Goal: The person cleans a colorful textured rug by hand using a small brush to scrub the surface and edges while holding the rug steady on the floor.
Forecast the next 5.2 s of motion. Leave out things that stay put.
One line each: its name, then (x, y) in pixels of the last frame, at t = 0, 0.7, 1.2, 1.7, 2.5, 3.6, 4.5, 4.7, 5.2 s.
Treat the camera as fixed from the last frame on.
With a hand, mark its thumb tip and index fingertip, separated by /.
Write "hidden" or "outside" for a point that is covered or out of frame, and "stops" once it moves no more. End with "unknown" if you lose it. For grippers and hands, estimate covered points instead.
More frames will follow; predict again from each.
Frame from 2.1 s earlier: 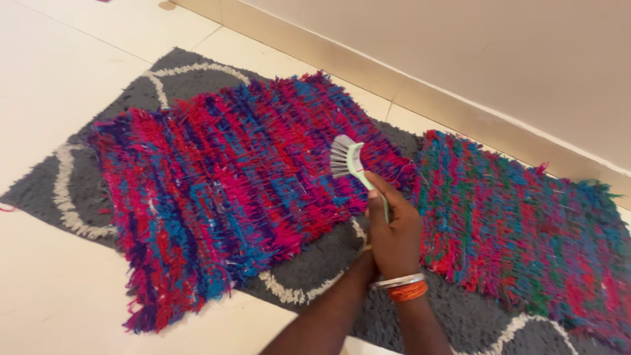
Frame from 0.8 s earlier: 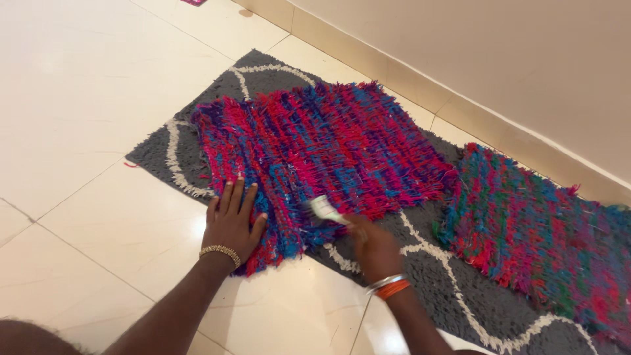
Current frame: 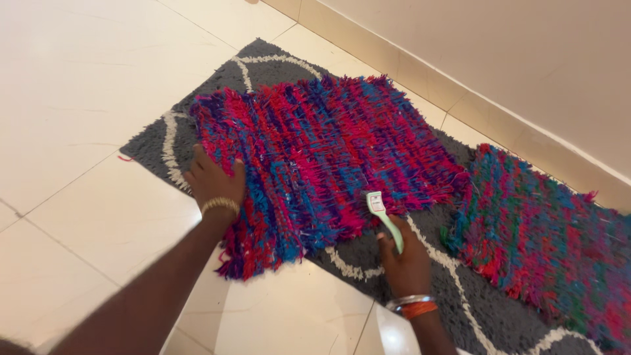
pale green scrub brush: (384, 218) (428, 200) (418, 214) (432, 273) (311, 231) (310, 226) (295, 228) (333, 205) (310, 208)
pink, purple and blue shaggy rug: (315, 163) (322, 158) (274, 171) (270, 195) (318, 149) stops
left hand: (240, 166)/(202, 151) (238, 142)/(193, 126) (330, 133)/(319, 107) (310, 44)/(294, 31) (257, 210)/(249, 182) (256, 216)/(243, 184) (255, 222)/(241, 191) (255, 222)/(240, 191) (249, 219)/(242, 193)
right hand: (381, 234)/(390, 216) (406, 224)/(410, 206) (382, 243)/(393, 227) (383, 295)/(403, 276) (336, 256)/(328, 237) (332, 244)/(326, 229) (320, 243)/(312, 226) (351, 221)/(345, 210) (332, 227)/(325, 212)

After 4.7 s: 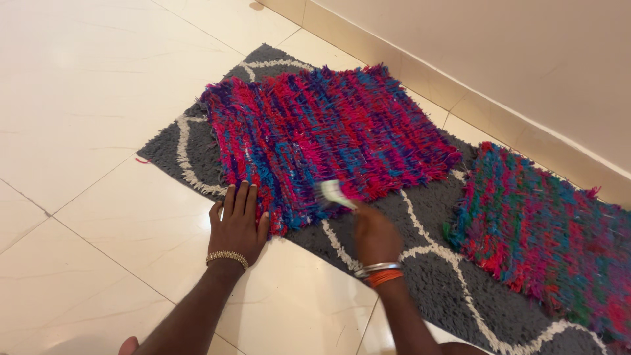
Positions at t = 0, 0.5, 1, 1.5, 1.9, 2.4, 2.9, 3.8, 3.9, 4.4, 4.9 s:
pale green scrub brush: (340, 198) (318, 201) (300, 211) (296, 214) (337, 185) (327, 164) (356, 210) (301, 231) (323, 222) (313, 222) (432, 204)
right hand: (357, 213)/(351, 203) (339, 218)/(332, 205) (319, 227)/(317, 206) (319, 224)/(315, 215) (342, 199)/(339, 188) (333, 177)/(329, 169) (370, 230)/(368, 215) (324, 244)/(324, 227) (345, 236)/(345, 226) (332, 239)/(334, 221) (433, 218)/(437, 206)

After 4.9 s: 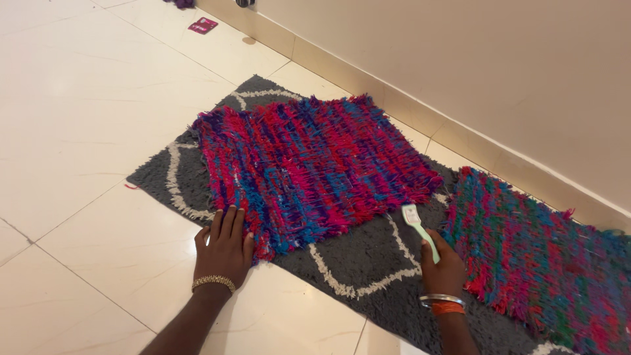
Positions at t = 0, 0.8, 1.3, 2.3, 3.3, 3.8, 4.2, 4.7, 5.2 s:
pale green scrub brush: (418, 228) (467, 213) (412, 215) (346, 231) (302, 237) (280, 258) (327, 239) (297, 245) (277, 254)
left hand: (249, 236)/(240, 210) (240, 244)/(232, 217) (242, 246)/(233, 219) (243, 240)/(229, 227) (256, 244)/(242, 246) (252, 249)/(237, 247) (199, 190)/(231, 186) (246, 234)/(209, 224) (251, 240)/(248, 244)
right hand: (419, 242)/(423, 229) (466, 225)/(469, 218) (429, 231)/(426, 221) (353, 246)/(355, 233) (322, 252)/(320, 240) (300, 274)/(296, 259) (341, 256)/(341, 242) (317, 263)/(315, 249) (297, 271)/(293, 256)

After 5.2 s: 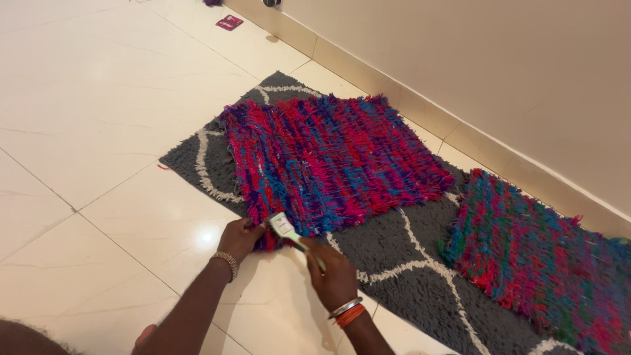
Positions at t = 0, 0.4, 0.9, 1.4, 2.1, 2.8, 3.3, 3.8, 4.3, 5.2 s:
pale green scrub brush: (293, 237) (331, 219) (303, 221) (312, 223) (292, 251) (280, 246) (273, 244) (268, 241) (332, 217) (308, 229)
left hand: (267, 226)/(263, 230) (266, 226)/(262, 231) (240, 205)/(258, 222) (237, 203)/(257, 219) (229, 205)/(257, 222) (241, 211)/(256, 220) (244, 209)/(258, 221) (241, 208)/(257, 220) (273, 238)/(269, 250) (247, 227)/(237, 196)
right hand: (311, 254)/(308, 240) (348, 234)/(350, 219) (305, 246)/(309, 224) (314, 243)/(314, 227) (296, 270)/(301, 245) (292, 264)/(297, 241) (300, 255)/(289, 250) (295, 251)/(283, 248) (338, 231)/(332, 229) (306, 243)/(313, 223)

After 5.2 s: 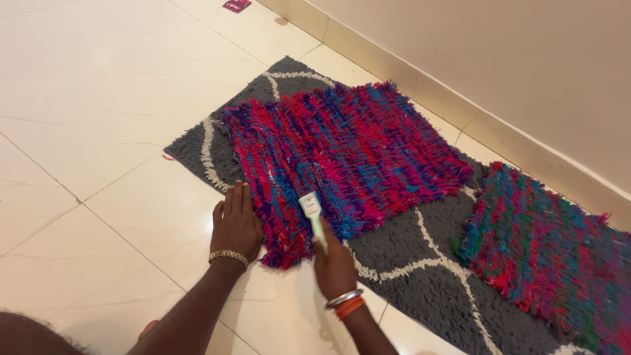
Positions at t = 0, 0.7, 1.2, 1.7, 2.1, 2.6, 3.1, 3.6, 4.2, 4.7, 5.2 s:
pale green scrub brush: (315, 220) (272, 233) (276, 227) (286, 223) (311, 215) (327, 210) (327, 209) (320, 215) (269, 227) (263, 215) (269, 207)
left hand: (253, 216)/(243, 185) (256, 218)/(242, 186) (255, 218)/(241, 186) (250, 214)/(239, 186) (250, 215)/(239, 187) (250, 213)/(240, 187) (265, 225)/(240, 187) (260, 217)/(242, 187) stops
right hand: (313, 234)/(321, 214) (282, 244)/(286, 221) (288, 242)/(291, 222) (293, 238)/(295, 217) (310, 227)/(314, 208) (324, 225)/(328, 206) (327, 223)/(329, 206) (323, 230)/(325, 212) (286, 239)/(285, 218) (281, 225)/(280, 213) (291, 217)/(285, 205)

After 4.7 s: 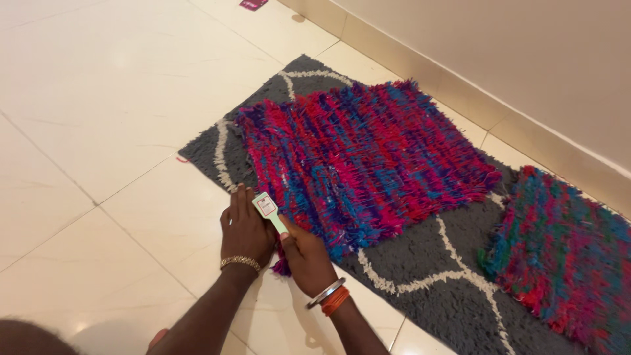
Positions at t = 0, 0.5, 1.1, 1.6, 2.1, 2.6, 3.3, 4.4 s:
pale green scrub brush: (275, 219) (281, 210) (265, 203) (264, 204) (313, 184) (326, 176) (289, 184) (315, 177)
left hand: (267, 217)/(250, 189) (267, 221)/(252, 186) (269, 223)/(252, 192) (267, 222)/(252, 192) (254, 191)/(244, 167) (252, 189)/(242, 164) (253, 189)/(242, 164) (250, 178)/(246, 167)
right hand: (293, 230)/(292, 217) (304, 221)/(297, 208) (277, 218)/(277, 203) (279, 219)/(274, 206) (315, 195)/(316, 181) (325, 188)/(330, 176) (293, 198)/(293, 189) (315, 191)/(317, 176)

